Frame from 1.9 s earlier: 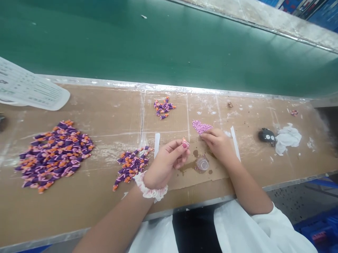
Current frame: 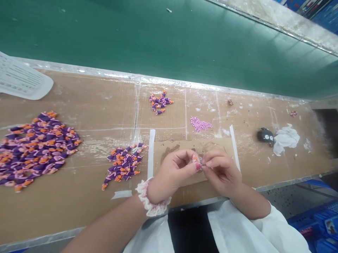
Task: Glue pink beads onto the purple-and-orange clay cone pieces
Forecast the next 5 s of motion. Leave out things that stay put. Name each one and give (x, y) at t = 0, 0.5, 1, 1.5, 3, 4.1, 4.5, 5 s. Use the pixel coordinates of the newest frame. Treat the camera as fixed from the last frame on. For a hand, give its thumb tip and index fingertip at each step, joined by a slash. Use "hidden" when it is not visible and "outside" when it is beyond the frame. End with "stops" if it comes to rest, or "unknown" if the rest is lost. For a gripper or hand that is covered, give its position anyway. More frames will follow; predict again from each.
purple-and-orange clay cone piece: (196, 161) (199, 164) (186, 147) (188, 146) (178, 134) (198, 147) (207, 153) (213, 160)
left hand: (204, 163)/(197, 168) (206, 166)/(199, 171) (194, 146)/(185, 151) (194, 144)/(189, 151) (182, 132)/(179, 137) (184, 136)/(184, 142) (212, 148)/(205, 162) (218, 156)/(211, 168)
right hand: (204, 168)/(207, 169) (206, 169)/(212, 172) (205, 165)/(203, 168) (208, 163)/(210, 168) (214, 164)/(214, 169) (213, 160)/(213, 165) (214, 162)/(221, 163) (220, 165)/(221, 173)

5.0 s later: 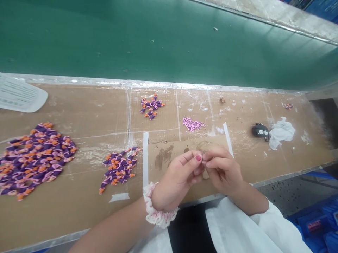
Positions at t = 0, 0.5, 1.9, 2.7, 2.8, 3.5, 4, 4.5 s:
purple-and-orange clay cone piece: (201, 159) (203, 166) (200, 162) (201, 163) (201, 164) (200, 166) hidden hidden
left hand: (205, 154)/(201, 167) (205, 162)/(201, 171) (204, 161)/(198, 168) (203, 162)/(201, 168) (201, 162)/(200, 169) (197, 162)/(199, 171) (198, 166)/(202, 172) (198, 167)/(202, 174)
right hand: (208, 163)/(207, 171) (211, 167)/(212, 178) (205, 166)/(211, 170) (208, 163)/(209, 169) (208, 164)/(208, 171) (205, 167)/(215, 180) stops

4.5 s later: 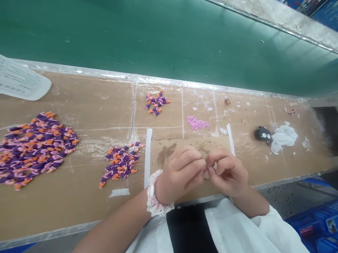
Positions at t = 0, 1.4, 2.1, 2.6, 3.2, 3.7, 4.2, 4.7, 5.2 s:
purple-and-orange clay cone piece: hidden hidden (196, 158) (199, 163) (199, 164) (156, 105) hidden hidden hidden
purple-and-orange clay cone piece: hidden hidden hidden hidden hidden hidden hidden (143, 144) (183, 139)
left hand: (204, 167)/(208, 173) (141, 140)/(150, 141) (199, 153)/(197, 154) (203, 158)/(198, 158) (204, 162)/(198, 162) (158, 107)/(154, 102) (132, 146)/(128, 149) (147, 145)/(140, 152) (184, 136)/(186, 139)
right hand: (210, 168)/(220, 180) (203, 164)/(197, 167) (207, 163)/(218, 174) (205, 167)/(212, 180) (204, 168)/(209, 179) (207, 163)/(210, 172) (208, 162)/(201, 166) (206, 142)/(201, 141) (199, 134)/(194, 134)

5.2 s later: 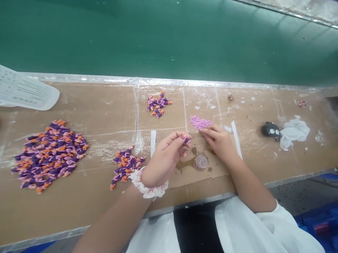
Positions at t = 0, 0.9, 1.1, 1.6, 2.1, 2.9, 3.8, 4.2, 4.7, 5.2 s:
purple-and-orange clay cone piece: (186, 140) (191, 150) (197, 152) (199, 156) (199, 158) (202, 156) (187, 141) (200, 156) (200, 158) (201, 160)
left hand: (187, 136)/(189, 140) (194, 147)/(194, 147) (199, 153)/(200, 155) (202, 155)/(200, 163) (201, 156)/(199, 166) (201, 154)/(206, 158) (195, 142)/(193, 143) (207, 155)/(202, 161) (208, 160)/(200, 163) (207, 164)/(199, 163)
right hand: (203, 133)/(198, 133) (208, 132)/(205, 136) (206, 147)/(204, 152) (205, 155)/(201, 158) (205, 161)/(213, 164) (211, 158)/(219, 161) (210, 160)/(210, 164) (210, 162)/(216, 171) (209, 164)/(215, 175) (209, 165)/(211, 177)

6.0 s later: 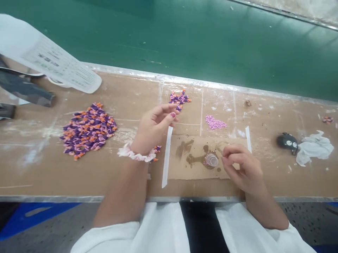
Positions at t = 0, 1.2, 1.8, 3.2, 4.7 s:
purple-and-orange clay cone piece: hidden (190, 135) (197, 139) (215, 160) (214, 156)
left hand: (176, 115)/(177, 106) (196, 129)/(189, 137) (201, 136)/(197, 134) (217, 161)/(215, 166) (210, 157)/(215, 164)
right hand: (224, 160)/(226, 169) (210, 131)/(207, 134) (213, 129)/(212, 134) (221, 162)/(217, 162) (218, 163)/(224, 174)

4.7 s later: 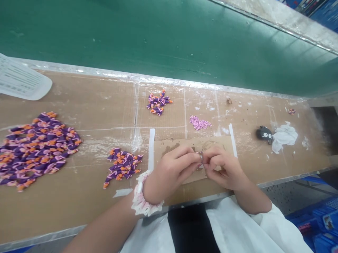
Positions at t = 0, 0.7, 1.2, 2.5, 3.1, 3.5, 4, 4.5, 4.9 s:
purple-and-orange clay cone piece: (201, 159) (188, 142) (193, 150) (191, 146) (171, 116) stops
purple-and-orange clay cone piece: hidden hidden hidden hidden hidden hidden (123, 146) (197, 160) (194, 154)
left hand: (197, 160)/(202, 166) (193, 144)/(187, 130) (198, 150)/(194, 142) (194, 145)/(187, 146) (131, 121)/(131, 119) (122, 150)/(108, 158) (130, 143)/(126, 139) (200, 156)/(194, 156) (197, 154)/(192, 148)
right hand: (206, 165)/(212, 176) (206, 164)/(204, 170) (210, 162)/(217, 170) (207, 162)/(209, 169) (210, 159)/(211, 163) (210, 158)/(204, 162) (209, 157)/(204, 160) (199, 165)/(201, 168) (200, 155)/(200, 152)

